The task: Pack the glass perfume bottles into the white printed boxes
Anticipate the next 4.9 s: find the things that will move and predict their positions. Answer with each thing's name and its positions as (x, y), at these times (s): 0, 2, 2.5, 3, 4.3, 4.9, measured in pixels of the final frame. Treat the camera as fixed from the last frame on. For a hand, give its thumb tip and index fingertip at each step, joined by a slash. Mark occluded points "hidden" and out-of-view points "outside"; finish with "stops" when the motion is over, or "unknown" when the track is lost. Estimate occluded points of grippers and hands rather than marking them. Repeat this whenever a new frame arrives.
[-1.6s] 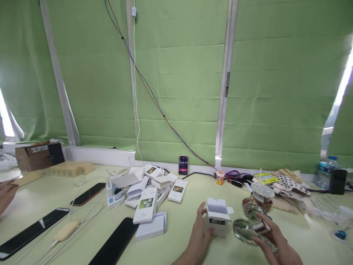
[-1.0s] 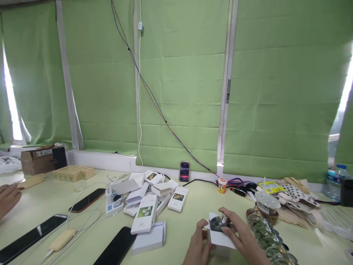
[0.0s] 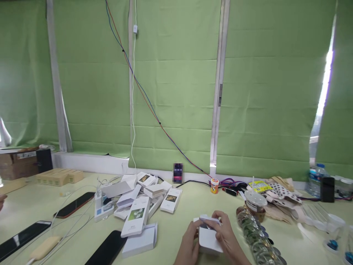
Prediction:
white box with white flower print: (209, 238) (206, 231) (204, 239) (203, 235) (212, 231) (211, 231)
left hand: (200, 242)/(205, 224) (196, 240)/(204, 222) (193, 242)/(200, 223) (194, 240)/(199, 222) (202, 236)/(200, 212) (201, 235)/(208, 224)

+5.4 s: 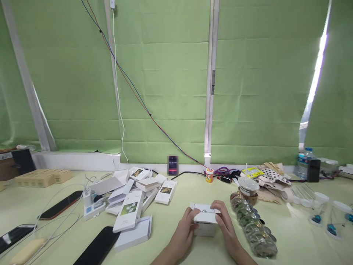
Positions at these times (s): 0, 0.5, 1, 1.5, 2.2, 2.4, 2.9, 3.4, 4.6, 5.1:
white box with white flower print: (205, 222) (204, 221) (203, 221) (204, 221) (203, 219) (202, 218) (203, 222) (202, 222) (198, 219) (199, 220)
left hand: (195, 224)/(202, 212) (196, 225)/(201, 213) (194, 224)/(192, 207) (193, 224)/(199, 212) (195, 224)/(197, 210) (195, 219)/(197, 209) (195, 228)/(199, 221) (193, 228)/(196, 218) (197, 223)/(192, 201) (200, 240)/(190, 200)
right hand: (217, 215)/(212, 210) (219, 216)/(211, 211) (218, 220)/(209, 213) (221, 215)/(219, 207) (214, 220)/(209, 213) (214, 210)/(208, 212) (216, 217)/(207, 214) (214, 216)/(206, 214) (200, 243)/(206, 199) (203, 240)/(207, 202)

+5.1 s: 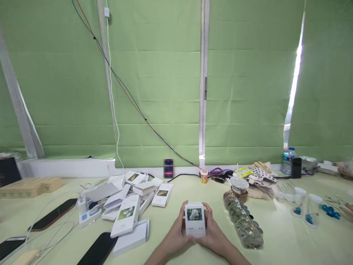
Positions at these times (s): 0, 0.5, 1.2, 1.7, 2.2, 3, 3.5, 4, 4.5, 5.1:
white box with white flower print: (195, 219) (194, 222) (195, 219) (193, 188) (192, 177) (192, 180) stops
white box with yellow flower print: (162, 194) (162, 194) (162, 194) (162, 194) (162, 194) (190, 217) (195, 215) (202, 216) (202, 218) (202, 221)
left hand: (196, 238)/(186, 201) (193, 256)/(184, 202) (190, 232)/(188, 206) (189, 194)/(189, 180) (188, 186)/(184, 172) (193, 228)/(185, 207) (193, 233)/(190, 206) (187, 219)/(191, 207) (198, 228)/(193, 204) (191, 217)/(196, 207)
right hand: (198, 238)/(202, 202) (198, 245)/(202, 204) (202, 236)/(202, 205) (201, 230)/(194, 209) (198, 233)/(190, 209) (204, 216)/(202, 212) (207, 211)/(207, 205) (210, 216)/(208, 205) (209, 217)/(203, 219) (206, 215)/(199, 216)

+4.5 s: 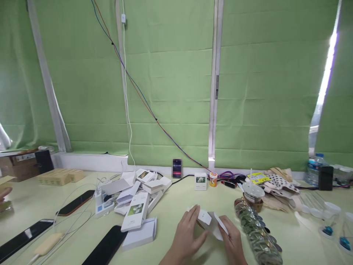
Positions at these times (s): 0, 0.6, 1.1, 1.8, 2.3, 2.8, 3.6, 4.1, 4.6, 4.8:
white box with yellow flower print: (211, 223) (210, 227) (207, 224) (208, 236) (207, 240) (206, 240) (204, 234) (201, 234) (203, 234) (208, 222)
left hand: (206, 233)/(201, 207) (199, 221)/(204, 210) (201, 224)/(199, 201) (203, 229)/(205, 216) (203, 232)/(205, 221) (200, 230)/(201, 214) (198, 229)/(199, 215) (199, 224)/(197, 213) (195, 213)/(197, 211) (192, 210)/(195, 207)
right hand: (218, 224)/(211, 224) (215, 221)/(208, 221) (224, 217)/(214, 216) (215, 224)/(209, 219) (218, 221)/(209, 219) (215, 223)/(207, 219) (214, 226)/(204, 219) (208, 236)/(201, 217) (210, 225)/(207, 214) (218, 216)/(218, 210)

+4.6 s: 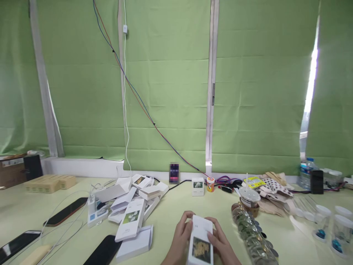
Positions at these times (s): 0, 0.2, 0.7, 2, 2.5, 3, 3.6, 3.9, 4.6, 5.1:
white box with yellow flower print: (201, 241) (206, 229) (201, 226) (206, 218) (202, 226) (207, 229) (205, 229) (209, 232) stops
left hand: (193, 219)/(195, 217) (190, 216)/(192, 213) (203, 237)/(193, 209) (208, 261)/(208, 226) (198, 229)/(194, 216) (201, 239)/(205, 222) (198, 232)/(200, 216) (200, 235)/(202, 219) (199, 234)/(201, 219) (198, 239)/(198, 215)
right hand: (208, 231)/(205, 220) (216, 222)/(216, 216) (208, 228)/(201, 229) (212, 226)/(212, 220) (206, 235)/(210, 218) (211, 237)/(207, 229) (214, 228)/(209, 218) (219, 224)/(217, 222) (219, 224)/(214, 222) (217, 222)/(212, 217)

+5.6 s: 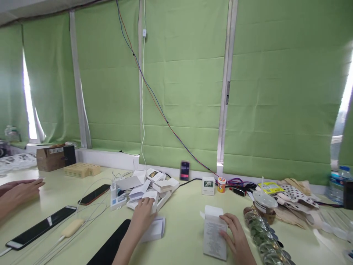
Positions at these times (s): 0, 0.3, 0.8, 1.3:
white box with yellow flower print: (215, 235) (215, 226) (213, 223) (215, 216)
white cardboard insert tray: (153, 230) (156, 230) (187, 206) (200, 221)
left hand: (155, 216)/(158, 202) (156, 240)/(166, 211) (188, 221)/(184, 192) unknown
right hand: (224, 229)/(221, 218) (227, 227)/(223, 217) (227, 231)/(225, 218) (209, 250)/(210, 234)

